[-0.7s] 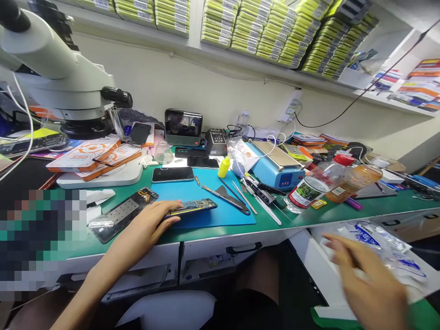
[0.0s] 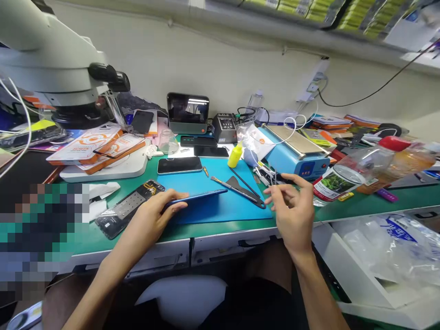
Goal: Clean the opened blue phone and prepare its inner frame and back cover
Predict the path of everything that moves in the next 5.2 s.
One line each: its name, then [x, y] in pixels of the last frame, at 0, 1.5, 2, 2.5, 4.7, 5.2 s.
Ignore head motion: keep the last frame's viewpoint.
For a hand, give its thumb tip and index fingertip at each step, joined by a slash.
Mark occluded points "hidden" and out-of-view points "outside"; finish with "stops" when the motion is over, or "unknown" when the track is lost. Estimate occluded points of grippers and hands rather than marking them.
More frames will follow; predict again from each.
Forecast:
metal tweezers: [268, 186] [237, 208] [243, 210] [244, 230] [234, 215] [232, 214]
left hand: [186, 202]/[185, 198] [187, 204]/[189, 198] [189, 209]/[192, 201] [188, 215]/[189, 204] [184, 222]/[192, 208] [182, 227]/[195, 205]
right hand: [272, 185]/[275, 177] [237, 209]/[228, 210] [233, 206]/[225, 210] [228, 214]/[221, 215] [244, 218]/[235, 224] [236, 218]/[230, 224]

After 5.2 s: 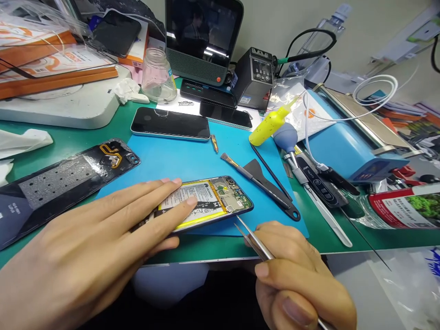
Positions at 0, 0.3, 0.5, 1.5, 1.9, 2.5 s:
metal tweezers: [278, 268] [270, 264] [284, 286] outside [339, 217] [343, 208]
right hand: [290, 284]/[261, 274] [288, 288]/[254, 277] [275, 279]/[249, 267] [373, 263]/[376, 237] [308, 205]/[307, 183] [253, 216]/[248, 214]

